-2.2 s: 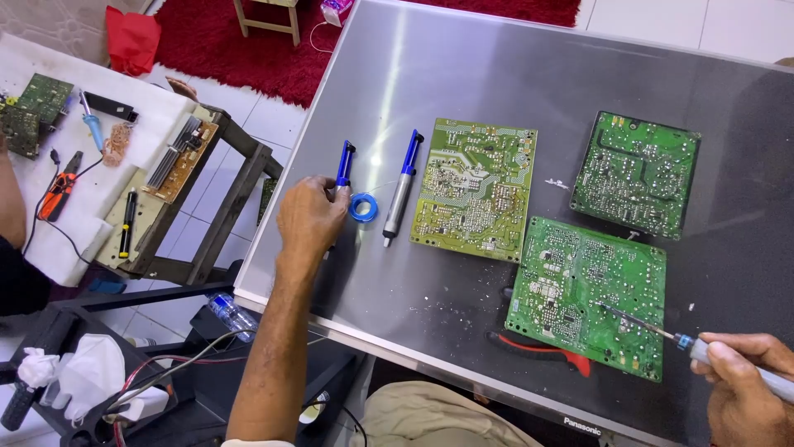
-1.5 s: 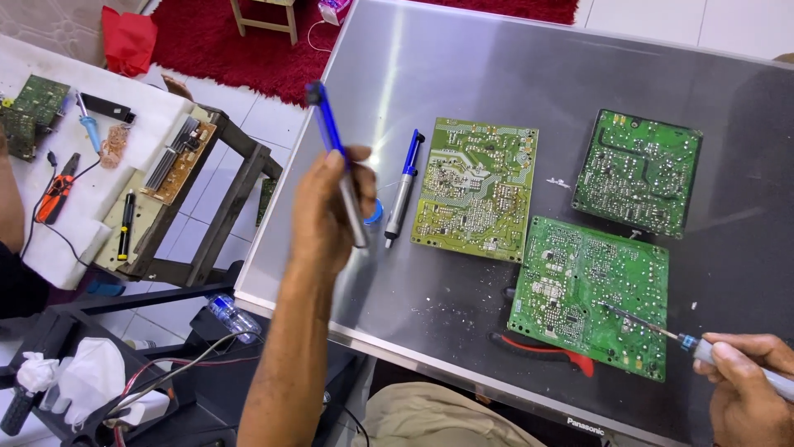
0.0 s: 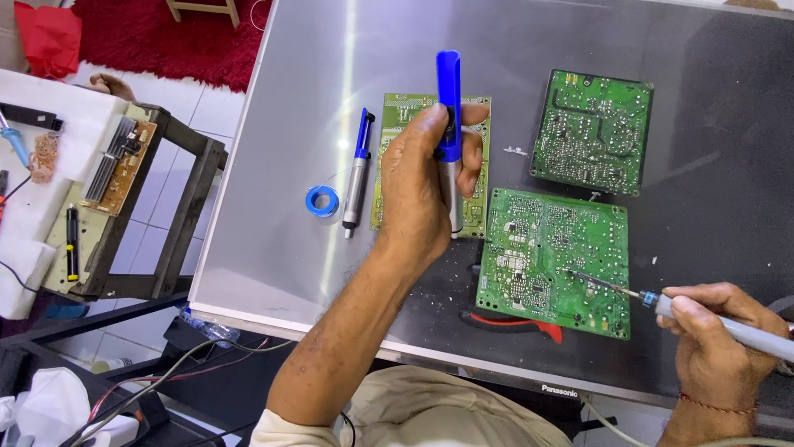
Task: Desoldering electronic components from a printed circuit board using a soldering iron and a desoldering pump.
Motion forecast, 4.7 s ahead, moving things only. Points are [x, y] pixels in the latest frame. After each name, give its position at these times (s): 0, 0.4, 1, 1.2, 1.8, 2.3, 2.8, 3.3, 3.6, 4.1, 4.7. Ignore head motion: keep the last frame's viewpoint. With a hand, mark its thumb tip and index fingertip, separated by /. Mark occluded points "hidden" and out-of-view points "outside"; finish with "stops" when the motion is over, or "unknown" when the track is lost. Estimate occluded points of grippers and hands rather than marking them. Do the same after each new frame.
blue and silver desoldering pump: [450, 151] [483, 152] [558, 176] [555, 180] [561, 191] [564, 194] [567, 190] [550, 179] [556, 182] [558, 186] [537, 168]
soldering iron with gray handle: [676, 309] [675, 307] [680, 312] [679, 314] [681, 317] [681, 317] [688, 320] [680, 317] [681, 319] [678, 322] [676, 325]
left hand: [435, 109]/[486, 116] [503, 147]/[510, 117] [582, 182]/[581, 143] [575, 183]/[579, 143] [584, 201]/[584, 158] [588, 203]/[588, 162] [584, 202]/[591, 180] [562, 179]/[576, 164] [571, 186]/[580, 169] [573, 192]/[584, 173] [546, 165]/[561, 151]
right hand: [677, 304]/[672, 287] [675, 298]/[671, 285] [678, 300]/[679, 290] [678, 301]/[677, 289] [679, 304]/[679, 294] [679, 307]/[683, 299] [689, 312]/[690, 300] [680, 311]/[679, 297] [682, 314]/[684, 302] stops

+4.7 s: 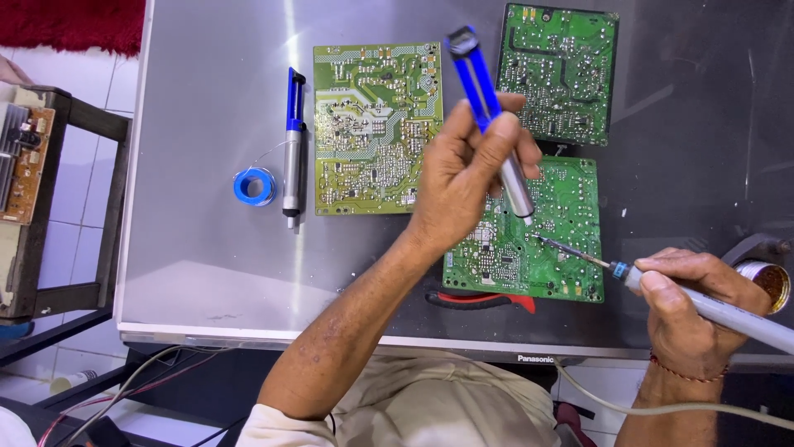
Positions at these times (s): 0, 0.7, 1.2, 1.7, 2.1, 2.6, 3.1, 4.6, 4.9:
blue and silver desoldering pump: [494, 130] [475, 122] [503, 122] [500, 117] [474, 135] [468, 119] [505, 109] [532, 154] [527, 150]
left hand: [503, 126]/[520, 106] [463, 42]/[505, 134] [501, 105]/[537, 57] [527, 109]/[531, 73] [475, 66]/[494, 151] [458, 80]/[497, 48] [532, 108]/[528, 54] [557, 165]/[547, 132] [547, 154]/[541, 133]

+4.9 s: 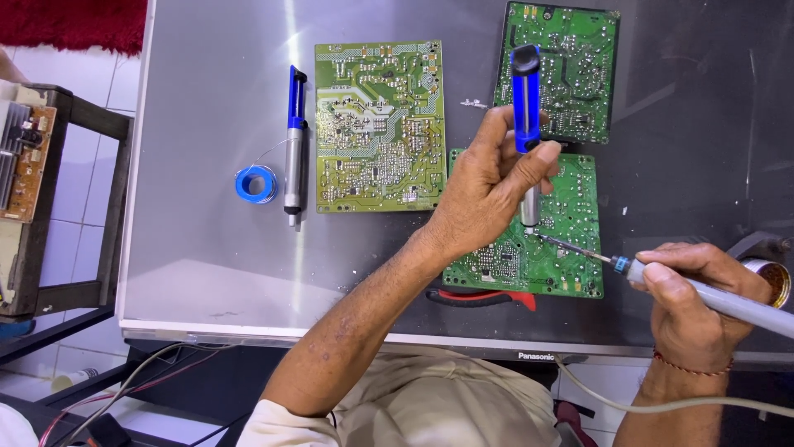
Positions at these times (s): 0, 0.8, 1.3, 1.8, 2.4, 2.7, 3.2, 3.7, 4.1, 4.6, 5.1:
blue and silver desoldering pump: [528, 147] [505, 130] [511, 133] [503, 130] [509, 134] [509, 133] [498, 112] [479, 145] [465, 129] [476, 106] [513, 134]
soldering iron with gray handle: [651, 274] [659, 273] [653, 277] [646, 269] [642, 262] [642, 263] [639, 256] [644, 223] [640, 230] stops
left hand: [548, 150]/[543, 130] [522, 130]/[527, 106] [530, 136]/[533, 113] [524, 132]/[527, 108] [531, 137]/[530, 114] [531, 138]/[530, 111] [512, 104]/[530, 80] [470, 82]/[502, 149] [462, 103]/[467, 39] [503, 99]/[500, 47] [540, 142]/[534, 92]
right hand: [653, 272]/[652, 255] [664, 268]/[661, 251] [656, 272]/[657, 254] [648, 262]/[651, 251] [642, 255]/[643, 242] [644, 258]/[645, 245] [638, 244]/[637, 235] [628, 202]/[625, 212] [636, 213]/[627, 210] stops

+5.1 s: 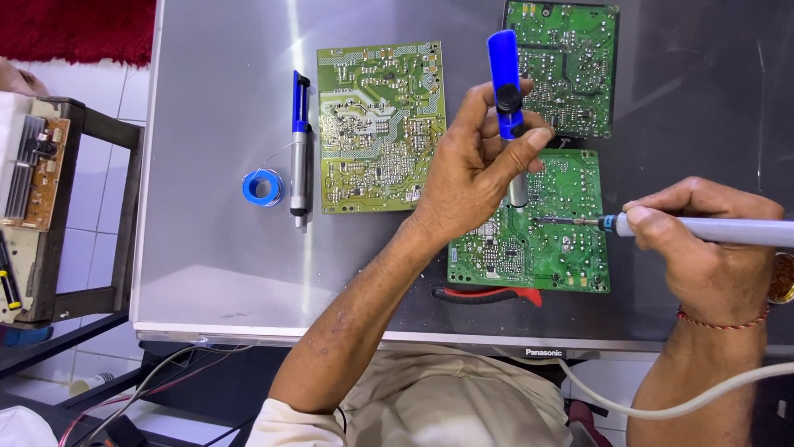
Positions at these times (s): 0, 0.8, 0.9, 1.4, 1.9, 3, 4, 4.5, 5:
blue and silver desoldering pump: [511, 130] [516, 146] [515, 142] [481, 119] [484, 118] [485, 121] [478, 127] [467, 114] [496, 100]
soldering iron with gray handle: [646, 226] [649, 230] [649, 230] [659, 236] [646, 236] [644, 226] stops
left hand: [537, 137]/[530, 89] [542, 148]/[536, 106] [542, 149]/[538, 109] [497, 112]/[503, 89] [495, 106]/[515, 91] [472, 86]/[513, 92] [480, 65]/[524, 119] [463, 74]/[494, 68] [521, 92]/[516, 49]
right hand: [638, 209]/[630, 204] [640, 214]/[634, 208] [640, 214]/[634, 208] [652, 222]/[652, 207] [642, 225]/[639, 213] [633, 212]/[632, 208] stops

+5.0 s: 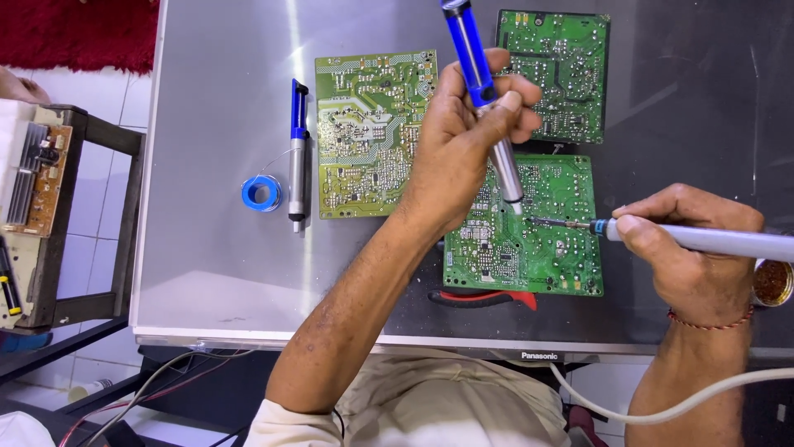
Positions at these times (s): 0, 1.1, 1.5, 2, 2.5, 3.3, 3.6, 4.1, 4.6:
blue and silver desoldering pump: [488, 108] [471, 131] [472, 125] [492, 122] [506, 139] [503, 146] stops
soldering iron with gray handle: [636, 232] [634, 231] [635, 232] [635, 233] [633, 232] [635, 234] [636, 233] [649, 243] [655, 246]
left hand: [512, 100]/[506, 59] [469, 92]/[501, 88] [426, 73]/[501, 71] [524, 132]/[518, 71] [532, 147]/[534, 123] [521, 140]/[525, 132] stops
right hand: [624, 218]/[622, 214] [626, 219]/[621, 211] [625, 220]/[620, 214] [623, 220]/[621, 216] [624, 217]/[622, 211] [625, 219]/[621, 215] [623, 220]/[622, 214] [645, 231]/[643, 218] [649, 236]/[647, 222]

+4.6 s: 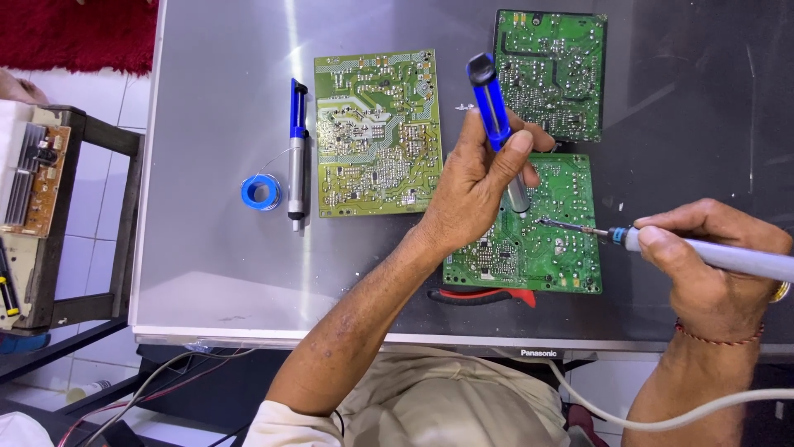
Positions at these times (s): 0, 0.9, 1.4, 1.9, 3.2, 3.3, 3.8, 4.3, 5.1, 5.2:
blue and silver desoldering pump: [501, 142] hidden hidden hidden [521, 119] [522, 113] [529, 107] [501, 123] [496, 127] [498, 131]
soldering iron with gray handle: [654, 243] [667, 245] [668, 249] [659, 247] [662, 253] [663, 254] [669, 250] stops
right hand: [648, 233]/[646, 219] [680, 240]/[669, 224] [681, 247]/[674, 238] [675, 245]/[664, 233] [664, 242]/[665, 227] [664, 242]/[667, 227] [674, 243]/[674, 226] [669, 242]/[671, 225] [676, 245]/[673, 226] [677, 245]/[674, 226]

